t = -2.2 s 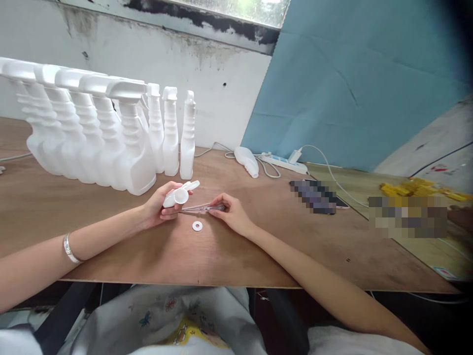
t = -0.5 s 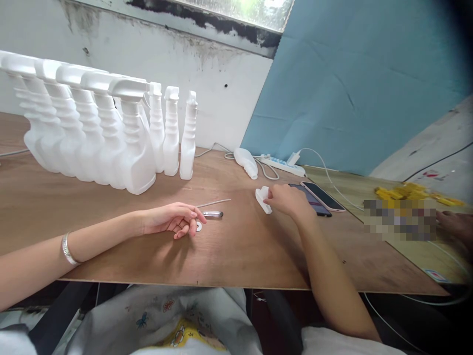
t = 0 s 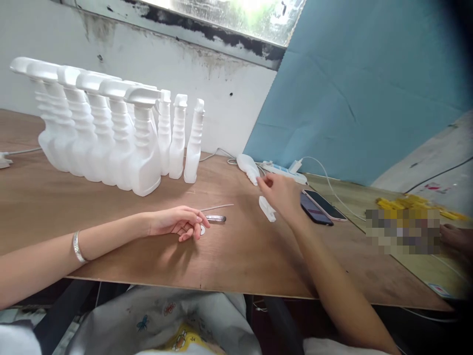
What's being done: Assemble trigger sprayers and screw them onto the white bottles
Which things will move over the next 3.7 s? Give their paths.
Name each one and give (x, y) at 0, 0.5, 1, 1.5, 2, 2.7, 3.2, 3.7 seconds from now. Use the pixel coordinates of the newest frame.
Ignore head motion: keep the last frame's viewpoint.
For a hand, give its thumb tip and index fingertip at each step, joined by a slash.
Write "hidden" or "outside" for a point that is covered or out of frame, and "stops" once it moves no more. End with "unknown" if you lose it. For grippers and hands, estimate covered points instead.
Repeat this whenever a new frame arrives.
white trigger sprayer head: (200, 106) (200, 106) (215, 110) (299, 100) (273, 136) (272, 144) (295, 125) (289, 128)
white plastic bottle: (194, 151) (194, 152) (200, 153) (240, 156) (217, 183) (207, 177) (211, 176) (221, 168)
clear-handled screwdriver: (212, 219) (212, 219) (208, 219) (194, 203) stops
left hand: (201, 222)/(208, 228) (194, 205)/(193, 203) (192, 211)/(191, 213) (187, 203)/(185, 200) (194, 205)/(200, 193) (179, 175)/(190, 182) (180, 179)/(194, 186) (180, 175)/(193, 181)
right hand: (259, 179)/(263, 187) (188, 136)/(205, 128) (204, 125)/(210, 124) (274, 105)/(265, 111) (259, 130)/(257, 144) (255, 141)/(250, 146) (267, 132)/(262, 143) (257, 142)/(263, 139)

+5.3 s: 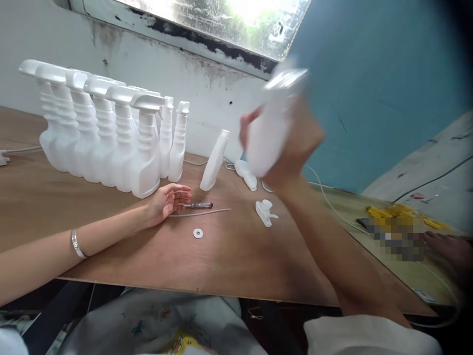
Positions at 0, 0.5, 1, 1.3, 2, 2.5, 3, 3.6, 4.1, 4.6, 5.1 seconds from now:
white trigger sprayer head: hidden (188, 190) (186, 202) (188, 206) (190, 210) (190, 207) (189, 206) (169, 179) (175, 185) (178, 187) (172, 186)
thin translucent dip tube: hidden (248, 214) (244, 226) (242, 227) (240, 227) (242, 229) (241, 229) (225, 216) (217, 206) (217, 209) (208, 210)
left hand: (183, 186)/(190, 190) (193, 192)/(197, 197) (201, 213)/(197, 209) (200, 224)/(197, 213) (199, 228)/(197, 223) (200, 224)/(197, 220) (197, 227)/(199, 222) (184, 182)/(184, 180) (185, 179)/(184, 186) (183, 177)/(185, 186) (180, 176)/(179, 184)

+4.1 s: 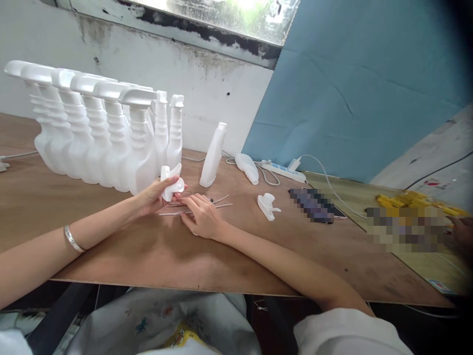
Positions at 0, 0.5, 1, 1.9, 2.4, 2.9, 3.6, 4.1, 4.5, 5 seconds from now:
white trigger sprayer head: (171, 182) (174, 184) (168, 184) (171, 193) (176, 198) (183, 209) (185, 206) stops
clear-handled screwdriver: (181, 204) (187, 204) (192, 203) (209, 194) (198, 218) (209, 240) (213, 222) (207, 230) (218, 213) (220, 211)
thin translucent dip tube: (214, 202) (215, 205) (205, 207) stops
white ring gasket: hidden hidden hidden (172, 194) (177, 201) (185, 213) (186, 208) stops
left hand: (181, 176)/(180, 183) (179, 174)/(182, 184) (175, 173)/(175, 182) (180, 186)/(180, 189) (184, 191)/(186, 194) (193, 203)/(193, 208) (194, 200)/(187, 208) (192, 196)/(188, 208) stops
right hand: (182, 213)/(177, 204) (171, 213)/(174, 210) (200, 195)/(199, 196) (220, 200)/(221, 194) (204, 227)/(198, 227) (199, 234)/(195, 233) (202, 217)/(206, 223) (197, 220)/(201, 229) (202, 210)/(207, 213) (204, 209)/(210, 210)

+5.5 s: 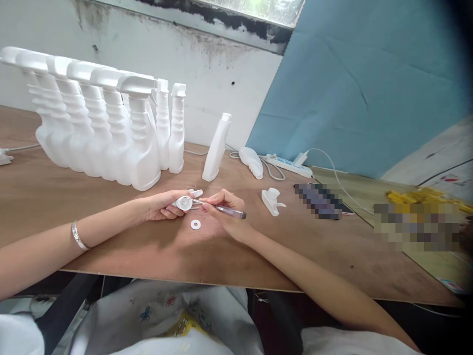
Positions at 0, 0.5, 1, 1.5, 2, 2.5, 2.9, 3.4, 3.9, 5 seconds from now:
white trigger sprayer head: (186, 201) (186, 205) (188, 204) (188, 202) (189, 200) (185, 190) (176, 189) (182, 193) (195, 198) (287, 197)
clear-handled screwdriver: (222, 209) (225, 204) (224, 204) (222, 204) (222, 203) (230, 200) (204, 205) (201, 207) (207, 210) (207, 210)
white ring gasket: (186, 203) (186, 208) hidden hidden hidden (192, 221) stops
left hand: (195, 196)/(191, 205) (197, 202)/(193, 208) (199, 202)/(193, 206) (201, 201)/(192, 203) (201, 207)/(193, 200) (192, 191)/(188, 190) (183, 182)/(187, 187) (188, 186)/(191, 191) (202, 196)/(205, 197) (197, 196)/(193, 201)
right hand: (205, 208)/(211, 207) (208, 202)/(215, 205) (208, 204)/(215, 207) (207, 204)/(215, 208) (207, 205)/(216, 209) (221, 189)/(225, 202) (208, 211)/(213, 209) (211, 208)/(206, 200) (200, 217)/(203, 200) (283, 186)/(291, 192)

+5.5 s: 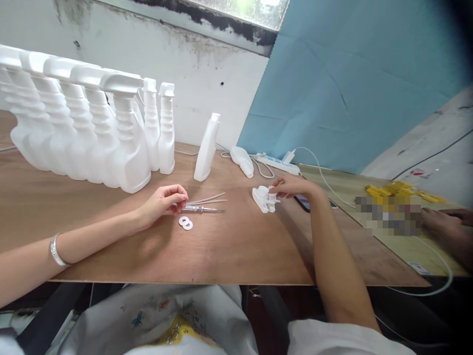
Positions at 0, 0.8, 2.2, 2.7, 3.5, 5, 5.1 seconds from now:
white plastic bottle: (206, 148) (206, 148) (206, 148) (206, 148) (213, 149) (222, 155) (222, 155)
white plastic bottle: (166, 141) (166, 141) (207, 140) (189, 153) (182, 143) (188, 146) (189, 149)
white trigger sprayer head: (166, 90) (166, 90) (295, 49) (239, 74) (210, 43) (237, 56) (243, 58)
left hand: (188, 198)/(184, 202) (184, 192)/(179, 197) (183, 192)/(164, 161) (181, 186)/(176, 172) (171, 176)/(170, 169) (177, 181)/(171, 169) (179, 183)/(171, 170)
right hand: (269, 191)/(272, 191) (238, 156)/(236, 154) (260, 47)/(246, 70) (222, 102)/(215, 102) (218, 130)/(224, 120) (220, 130)/(215, 122) (225, 109)/(218, 97)

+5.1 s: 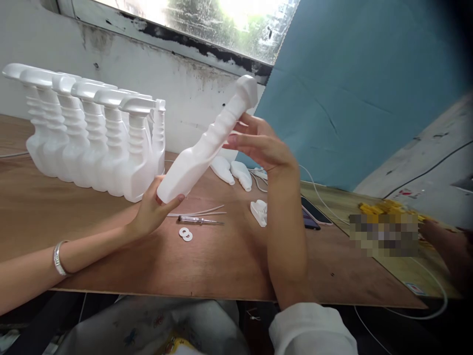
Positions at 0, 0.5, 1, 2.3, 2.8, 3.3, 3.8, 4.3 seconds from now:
white plastic bottle: (194, 163) (195, 166) (202, 168) (196, 177) (210, 166) (199, 160) stops
white trigger sprayer head: (245, 94) (260, 121) (268, 121) (288, 108) (256, 118) (198, 159) (200, 175) (193, 176)
left hand: (183, 194)/(176, 181) (179, 195)/(178, 179) (183, 202)/(175, 180) (172, 194)/(187, 200) (169, 187)/(180, 193) (172, 187)/(179, 194) (173, 189)/(179, 195) (175, 190)/(179, 196)
right hand: (229, 133)/(222, 122) (241, 104)/(236, 113) (248, 107)/(240, 117) (253, 144)/(252, 138) (238, 145)/(240, 137) (210, 165)/(203, 160) (210, 178)/(205, 174) (205, 179)/(200, 173)

